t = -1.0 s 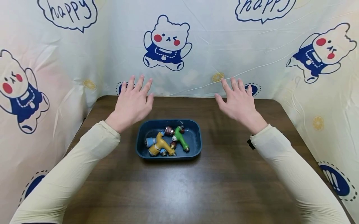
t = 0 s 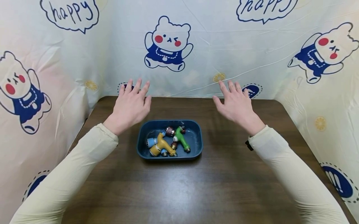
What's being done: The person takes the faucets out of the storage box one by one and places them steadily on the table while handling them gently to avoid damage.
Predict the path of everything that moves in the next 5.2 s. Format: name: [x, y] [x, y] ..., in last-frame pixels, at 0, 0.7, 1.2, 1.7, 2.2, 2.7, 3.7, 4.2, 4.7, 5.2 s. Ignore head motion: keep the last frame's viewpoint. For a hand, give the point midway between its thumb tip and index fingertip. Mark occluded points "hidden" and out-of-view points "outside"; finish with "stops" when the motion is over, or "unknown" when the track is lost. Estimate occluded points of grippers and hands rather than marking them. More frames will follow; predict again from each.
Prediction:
left hand: [144, 89] [140, 94] [134, 102] [132, 116] [135, 130] [137, 133] [139, 132] [139, 130] [140, 128] [140, 126]

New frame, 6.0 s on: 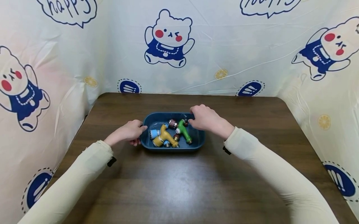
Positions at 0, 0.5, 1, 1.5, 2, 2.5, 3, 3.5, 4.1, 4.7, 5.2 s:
right hand: [184, 118] [182, 123] [182, 128] [180, 131] stops

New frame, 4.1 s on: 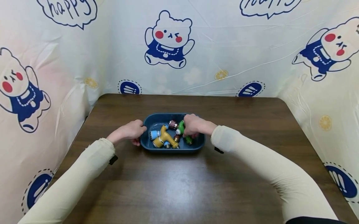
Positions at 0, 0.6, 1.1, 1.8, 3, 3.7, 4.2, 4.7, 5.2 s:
green faucet: [184, 130] [185, 130] [185, 128] [185, 127] [191, 121] [195, 120] [198, 119] [201, 118] [204, 117]
right hand: [179, 135] [180, 135] [180, 133] [181, 132] [187, 128] [191, 126] [194, 125] [197, 124] [201, 122]

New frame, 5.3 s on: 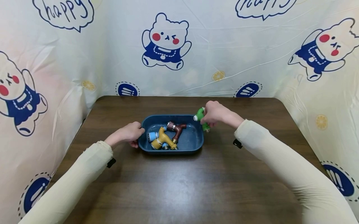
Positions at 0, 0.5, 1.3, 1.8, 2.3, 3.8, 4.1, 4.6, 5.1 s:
green faucet: [203, 118] [205, 117] [209, 117] [211, 118] [214, 119] [219, 121] [219, 121] stops
right hand: [199, 124] [201, 123] [205, 122] [207, 123] [209, 124] [214, 125] [214, 126] stops

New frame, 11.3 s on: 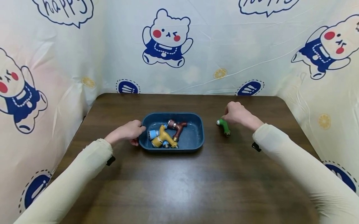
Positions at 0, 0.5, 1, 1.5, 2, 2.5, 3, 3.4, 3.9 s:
right hand: [219, 118] [217, 117] [214, 116] [211, 115] [208, 115] [206, 115] [203, 116] [200, 115] [197, 116]

